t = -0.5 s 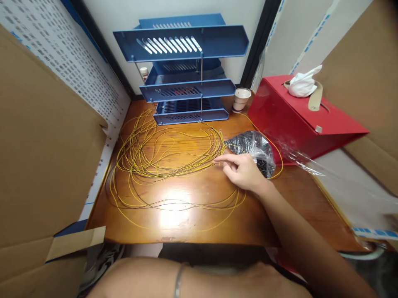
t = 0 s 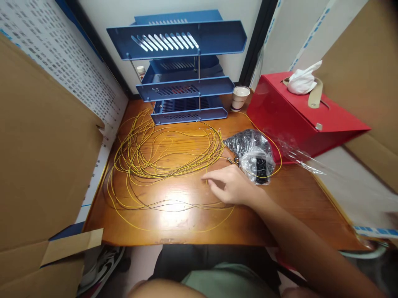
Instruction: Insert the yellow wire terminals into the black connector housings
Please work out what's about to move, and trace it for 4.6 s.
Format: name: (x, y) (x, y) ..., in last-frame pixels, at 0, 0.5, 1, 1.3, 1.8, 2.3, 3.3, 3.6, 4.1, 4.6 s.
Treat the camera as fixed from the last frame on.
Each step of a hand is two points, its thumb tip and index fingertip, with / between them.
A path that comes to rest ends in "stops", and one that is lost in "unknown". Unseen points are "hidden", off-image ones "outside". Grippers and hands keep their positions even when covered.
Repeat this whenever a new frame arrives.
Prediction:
yellow wire with terminals: (206, 177) (211, 160) (216, 155) (215, 156) (215, 156) (211, 154) (216, 156) (220, 195) (222, 191) (219, 176)
right hand: (211, 182)/(201, 181) (218, 163)/(211, 161) (221, 159)/(214, 154) (220, 161)/(213, 158) (217, 157)/(217, 158) (220, 162)/(216, 159) (225, 163)/(221, 158) (223, 197)/(218, 199) (228, 190)/(222, 191) (220, 174)/(219, 173)

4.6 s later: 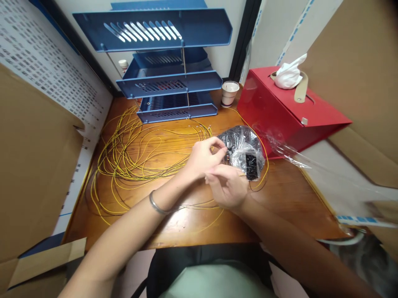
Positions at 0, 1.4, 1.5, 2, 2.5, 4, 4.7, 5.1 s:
yellow wire with terminals: (206, 176) (207, 155) (207, 155) (211, 155) (211, 157) (210, 158) (208, 156) (207, 156)
small black connector housing: (226, 150) (196, 153) (197, 153) (199, 154) (199, 156) stops
left hand: (225, 149)/(225, 151) (197, 153)/(195, 154) (198, 154)/(196, 155) (201, 158)/(199, 155) (200, 159)/(200, 157) stops
right hand: (208, 175)/(205, 173) (205, 155)/(208, 158) (206, 154)/(208, 158) (207, 156)/(208, 159) (206, 158)/(208, 161) (205, 160)/(203, 159) (206, 160)/(206, 159) (206, 157)/(209, 157)

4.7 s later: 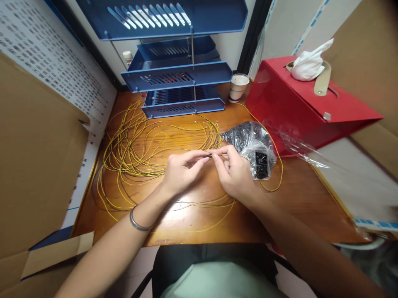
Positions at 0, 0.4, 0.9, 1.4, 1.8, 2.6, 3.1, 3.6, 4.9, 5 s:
yellow wire with terminals: (216, 153) (215, 152) (215, 153) (216, 155) (206, 154) (188, 144) (201, 159) (192, 159) (201, 162) (203, 160)
small black connector housing: (210, 155) (209, 154) (210, 155) (210, 155) (208, 155) (216, 151) (205, 162) stops
left hand: (208, 161)/(210, 155) (207, 159)/(208, 154) (208, 160)/(211, 155) (209, 156)/(214, 156) (206, 153)/(205, 160) (148, 118)/(158, 140) (202, 148)/(206, 156) (171, 127)/(172, 142) (201, 165)/(203, 163) (201, 163)/(199, 164)
right hand: (214, 157)/(214, 156) (215, 154)/(217, 154) (214, 155)/(216, 156) (209, 160)/(210, 154) (210, 158)/(209, 158) (217, 153)/(216, 153) (205, 164)/(205, 164) (210, 163)/(209, 163) (205, 163)/(202, 163) (207, 161)/(203, 161)

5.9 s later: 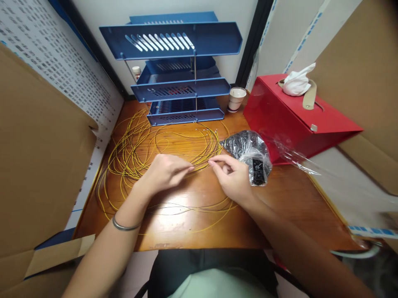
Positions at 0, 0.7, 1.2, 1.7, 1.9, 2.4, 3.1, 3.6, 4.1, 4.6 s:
yellow wire with terminals: (201, 166) (202, 168) (206, 168) (205, 165) (206, 157) (211, 152) (205, 161) (206, 165) (214, 163) (207, 171)
small black connector housing: (210, 161) (210, 162) (209, 159) (213, 153) (213, 145) (229, 133) (210, 154) (210, 156) (229, 144) (207, 158)
left hand: (192, 170)/(191, 174) (195, 174)/(190, 181) (203, 174)/(201, 176) (198, 174)/(193, 181) (197, 167)/(197, 169) (195, 169)/(198, 165) (206, 171)/(204, 162) (203, 170)/(201, 176) (204, 178)/(193, 188) (206, 175)/(204, 176)
right hand: (211, 163)/(209, 163) (206, 165)/(214, 162) (206, 161)/(208, 157) (212, 154)/(214, 148) (213, 148)/(212, 145) (230, 132)/(231, 127) (209, 156)/(212, 154) (209, 157)/(209, 155) (228, 148)/(230, 142) (206, 163)/(204, 157)

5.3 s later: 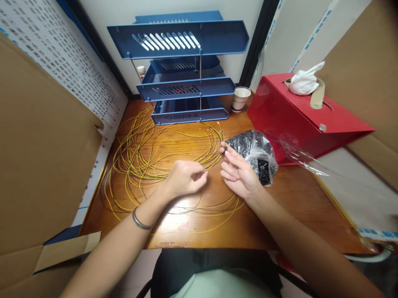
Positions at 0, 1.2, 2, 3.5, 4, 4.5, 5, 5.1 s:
yellow wire with terminals: (211, 168) (210, 192) (212, 197) (219, 199) stops
small black connector housing: (226, 147) (219, 152) (215, 157) (210, 161) stops
left hand: (207, 174)/(200, 182) (209, 173)/(206, 180) (212, 172)/(212, 177) (207, 163)/(210, 164) (204, 165)/(207, 164) stops
right hand: (223, 154)/(222, 146) (217, 156)/(217, 156) (213, 161)/(213, 158) (212, 161)/(209, 166) (210, 160)/(209, 166) stops

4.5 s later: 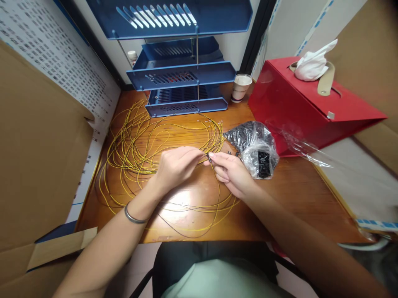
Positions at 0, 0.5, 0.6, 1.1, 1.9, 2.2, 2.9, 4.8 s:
yellow wire with terminals: (219, 195) (219, 194) (220, 193) (219, 194) (219, 193) (219, 193) (227, 200) (202, 204)
small black connector housing: (208, 155) (207, 156) (208, 156) (207, 155) (207, 154) (207, 155) (245, 138) hidden
left hand: (200, 158)/(203, 156) (198, 159)/(203, 157) (199, 159)/(203, 157) (200, 159)/(204, 158) (199, 159)/(204, 156) (200, 160)/(205, 158) (223, 211)/(225, 205) (240, 173)/(234, 169)
right hand: (208, 154)/(209, 161) (208, 154)/(208, 162) (208, 155)/(208, 162) (208, 155)/(206, 160) (209, 153)/(207, 158) (209, 154)/(207, 161) (244, 141)/(249, 131) unknown

